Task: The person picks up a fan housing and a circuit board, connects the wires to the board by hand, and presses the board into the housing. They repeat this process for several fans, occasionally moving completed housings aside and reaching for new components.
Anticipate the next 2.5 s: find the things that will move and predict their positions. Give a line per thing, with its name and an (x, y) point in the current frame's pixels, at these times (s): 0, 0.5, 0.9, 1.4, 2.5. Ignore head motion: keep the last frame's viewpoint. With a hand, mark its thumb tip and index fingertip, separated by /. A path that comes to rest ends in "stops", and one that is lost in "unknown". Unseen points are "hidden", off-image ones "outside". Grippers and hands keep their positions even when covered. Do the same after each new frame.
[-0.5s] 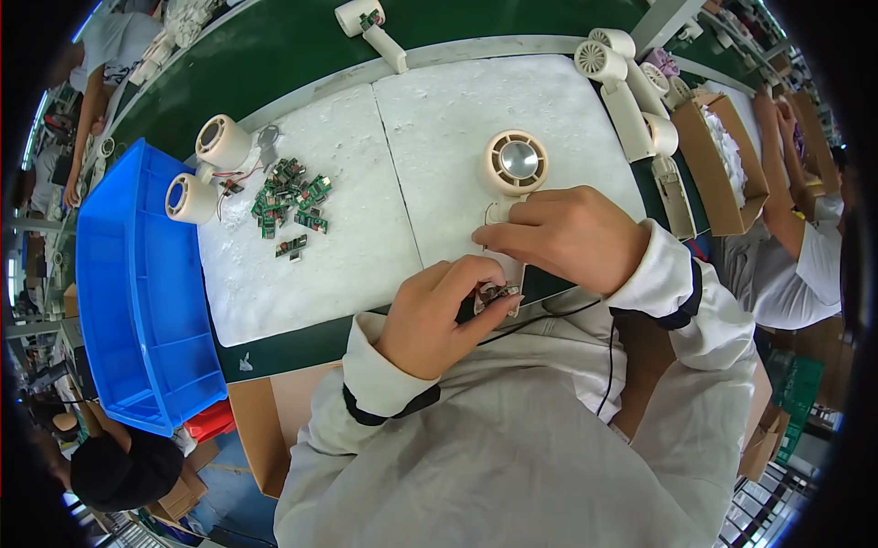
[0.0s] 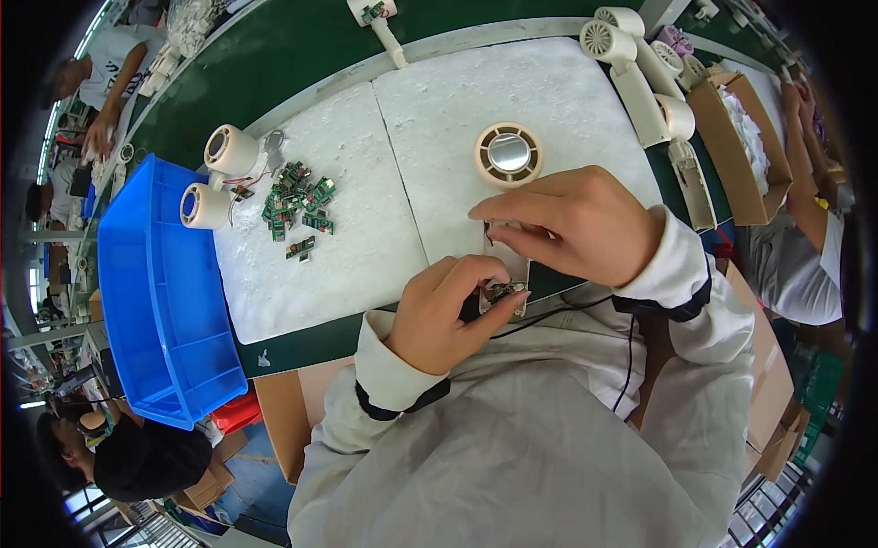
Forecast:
cream fan housing with round head and open handle: (506, 208) (512, 214) (503, 211) (500, 212) (476, 216)
small green circuit board: (502, 290) (506, 295) (490, 286) (486, 229) hidden
left hand: (519, 299)/(500, 280) (516, 304)/(502, 281) (506, 293)/(493, 270) (470, 238)/(458, 231) (458, 240)/(446, 254)
right hand: (512, 236)/(489, 218) (506, 241)/(496, 229) (506, 239)/(483, 220) (509, 244)/(466, 203) (484, 227)/(473, 209)

